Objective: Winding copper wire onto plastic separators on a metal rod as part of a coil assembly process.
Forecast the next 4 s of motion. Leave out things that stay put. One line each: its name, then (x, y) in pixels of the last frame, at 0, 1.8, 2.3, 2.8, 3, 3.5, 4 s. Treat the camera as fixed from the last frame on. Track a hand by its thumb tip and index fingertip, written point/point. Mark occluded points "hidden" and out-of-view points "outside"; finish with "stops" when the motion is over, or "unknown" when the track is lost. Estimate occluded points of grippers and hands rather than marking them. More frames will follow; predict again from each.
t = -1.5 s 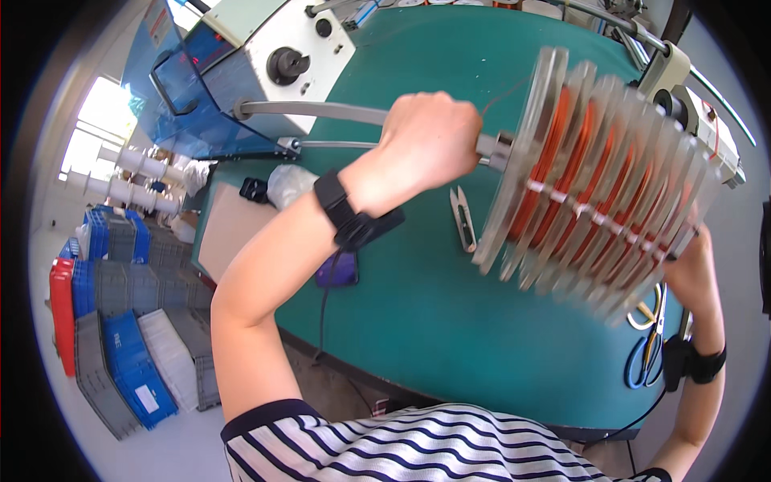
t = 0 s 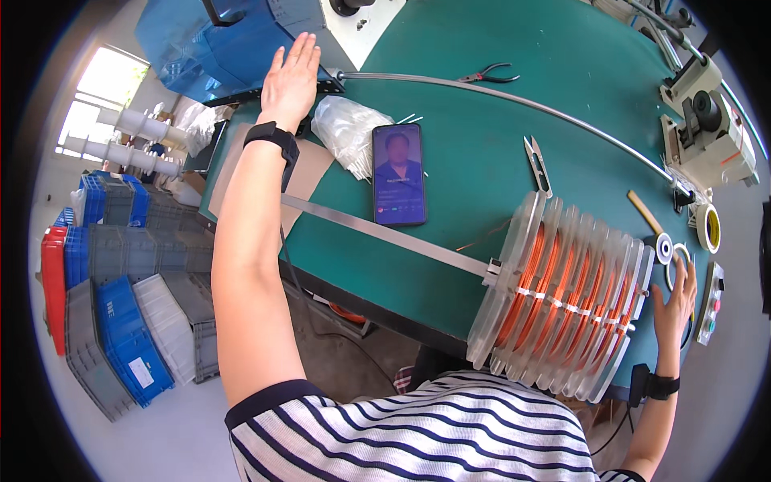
long square metal rod: (446, 257) (446, 257) (446, 257) (453, 255) (460, 251) (461, 250) (452, 249)
bundle of copper wire coils: (548, 295) (548, 295) (548, 295) (548, 295) (574, 302) (560, 280) hidden
left hand: (299, 75)/(314, 46) (665, 339)/(675, 317) (597, 345)/(612, 312) (431, 244)/(422, 235) (426, 230)/(413, 229) (439, 217)/(423, 232) (437, 218)/(419, 239)
right hand: (665, 288)/(682, 260) (633, 343)/(643, 322) (614, 351)/(642, 319) (602, 361)/(629, 324) (600, 363)/(628, 323) (641, 358)/(659, 324) (496, 331)/(508, 300)

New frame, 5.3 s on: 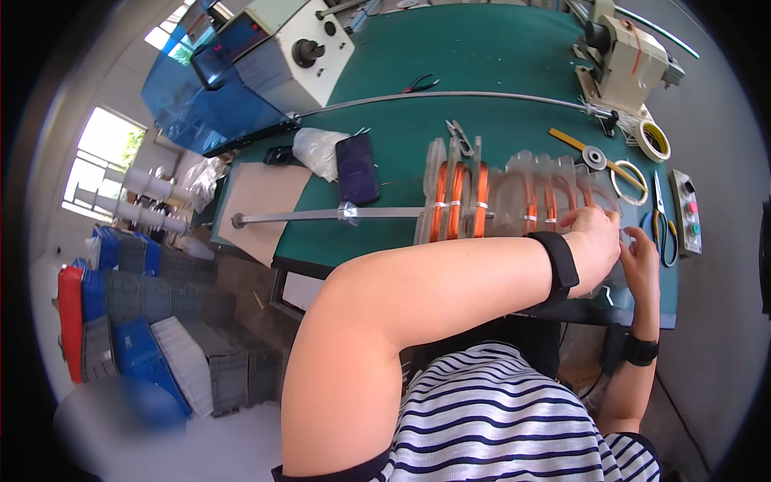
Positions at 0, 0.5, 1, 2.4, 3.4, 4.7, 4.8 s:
stack of translucent plastic separators: (506, 199) (606, 226) stops
translucent plastic separator plate: (602, 211) (632, 259) (608, 231) hidden hidden hidden hidden
left hand: (576, 265)/(588, 244) (528, 228)/(516, 194) (524, 229)/(521, 198) (498, 217)/(492, 196) (484, 212)/(473, 197) (472, 220)/(460, 201) (467, 214)/(456, 195)
right hand: (616, 244)/(625, 232) (658, 283)/(658, 269) (526, 272)/(534, 224) (538, 236)/(548, 206) (611, 240)/(609, 211) (645, 236)/(644, 208) (515, 261)/(509, 221)

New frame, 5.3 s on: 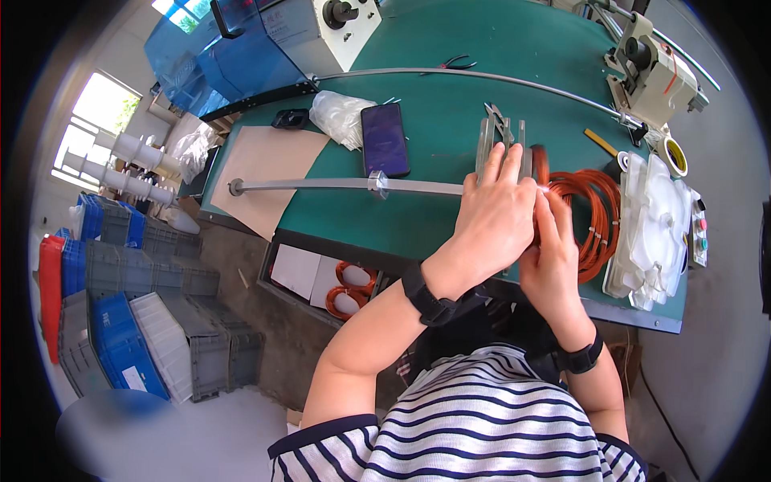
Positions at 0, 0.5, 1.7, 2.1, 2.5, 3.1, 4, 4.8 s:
bundle of copper wire coils: (587, 219) (587, 219) (587, 219) (587, 219) (587, 219) (587, 219) (560, 200) (526, 141)
translucent plastic separator plate: (523, 151) (548, 206) (659, 227) (659, 227) hidden hidden hidden hidden
translucent plastic separator plate: hidden (503, 155) (520, 195) (545, 213) (657, 222) (667, 225) (667, 225) hidden
left hand: (523, 199)/(522, 183) (502, 202)/(494, 182) (494, 190)/(484, 181) (493, 187)/(487, 170) (488, 186)/(480, 169) (496, 191)/(493, 186) (580, 248)/(572, 227) (652, 215)/(650, 227)
right hand: (537, 246)/(537, 193) (580, 230)/(587, 197) (537, 245)/(546, 196) (567, 247)/(577, 221) (699, 261)/(704, 238) (494, 249)/(509, 192) (620, 325)/(625, 310) (692, 278)/(671, 257)

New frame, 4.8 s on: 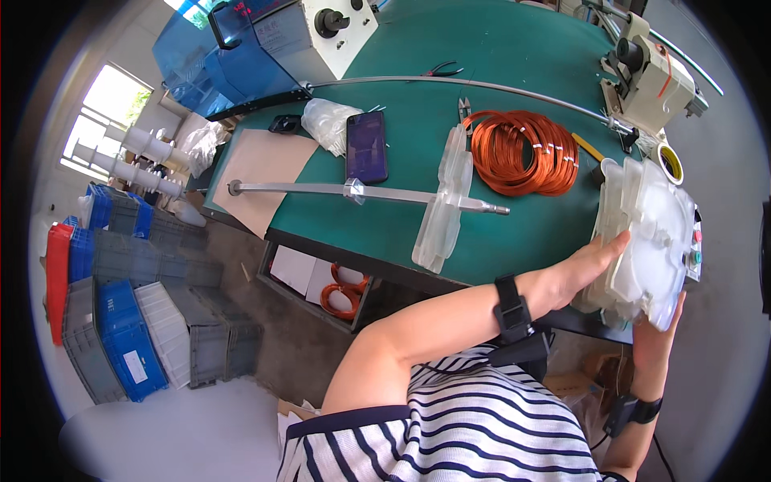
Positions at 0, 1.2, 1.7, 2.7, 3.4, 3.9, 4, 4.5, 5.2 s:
long square metal rod: (373, 193) (373, 193) (377, 200) (430, 220) (426, 221) (433, 209) (438, 181) (482, 14) (488, 7)
stack of translucent plastic separators: (638, 241) (563, 240) (565, 251) (530, 247) (546, 252) (550, 245) (567, 229) (596, 55) (571, 26)
dark cylindrical metal end nut: hidden (612, 175) (612, 175) (612, 175) (635, 262) (623, 260) (639, 250) (644, 150) (622, 45)
small metal rod collar: (354, 190) (354, 190) (359, 192) (448, 222) (477, 229) (485, 223) (507, 200) (534, 30) (521, 12)
left hand: (630, 228)/(635, 240) (544, 333)/(567, 257) (354, 165)/(348, 174) (445, 196)/(431, 217) (412, 231)/(389, 211) (420, 223)/(391, 203) (433, 199)/(404, 174) (468, 23)/(460, 15) (494, 79)/(492, 52)
right hand: (682, 297)/(662, 273) (557, 316)/(615, 252) (621, 301)/(618, 261) (593, 289)/(599, 245) (637, 282)/(640, 249) (601, 278)/(601, 252) (614, 267)/(614, 240) (655, 107)/(650, 83) (617, 111)/(620, 85)

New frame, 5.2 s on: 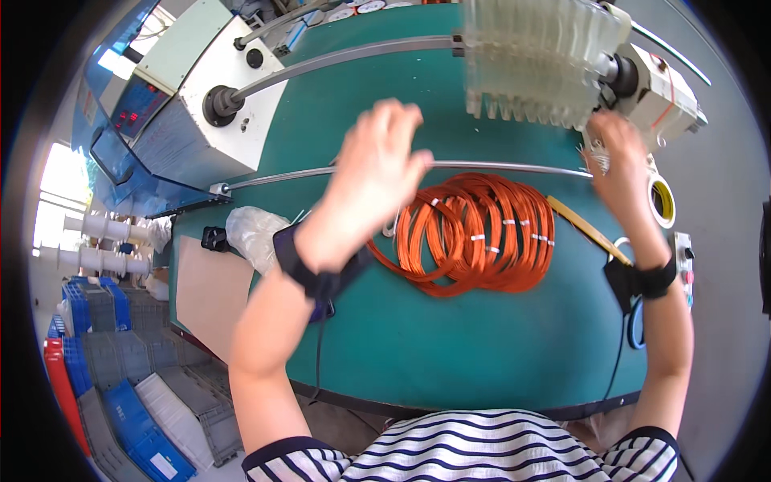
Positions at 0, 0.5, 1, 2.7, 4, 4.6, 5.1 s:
stack of translucent plastic separators: (536, 58) (536, 58) (536, 58) (526, 52) (523, 45) stops
bundle of copper wire coils: (470, 235) (458, 240) (455, 270) (448, 270) stops
thin white tape roll: (619, 251) (608, 254) (637, 243) (498, 122) (597, 141) (600, 180) (590, 192)
left hand: (424, 161)/(415, 118) (479, 297)/(470, 275) (503, 321)/(488, 291) (464, 46)/(452, 4) (582, 135)/(572, 140) (600, 139)/(602, 144) (597, 141)/(599, 149)
right hand: (591, 153)/(595, 119) (606, 242)/(613, 232) (654, 236)/(651, 231) (524, 123)/(517, 120) (623, 145)/(620, 134) (595, 110)/(595, 83) (590, 118)/(604, 86)

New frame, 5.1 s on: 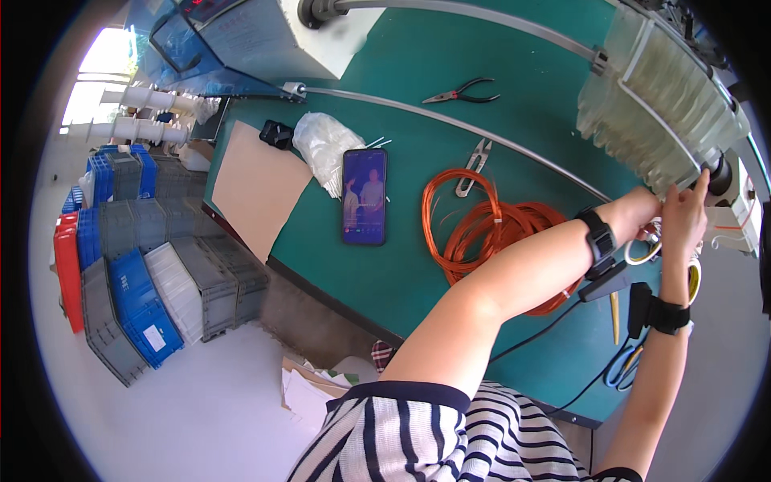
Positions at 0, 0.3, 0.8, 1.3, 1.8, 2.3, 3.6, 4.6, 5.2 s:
thin white tape roll: (643, 243) (628, 247) (591, 319) stops
flat yellow bamboo stick: (614, 311) (614, 311) (614, 311) (614, 311) (614, 311) (614, 311) (605, 259) hidden hidden
blue transparent machine guard: (193, 54) (193, 54) (193, 54) (193, 54) (193, 54) (193, 54) (193, 54) (193, 54) (182, 74)
left hand: (671, 209)/(669, 216) (657, 205)/(653, 217) (656, 221)/(642, 236) (693, 60)/(686, 55) (729, 183)/(727, 175) (685, 95)/(680, 60) (585, 273)/(589, 252) (246, 98)/(239, 85) (147, 93)/(158, 96)
right hand: (676, 186)/(702, 170) (665, 192)/(697, 174) (673, 208)/(698, 196) (665, 220)/(680, 200) (740, 156)/(729, 145) (701, 168)/(693, 174) (603, 276)/(612, 270) unknown

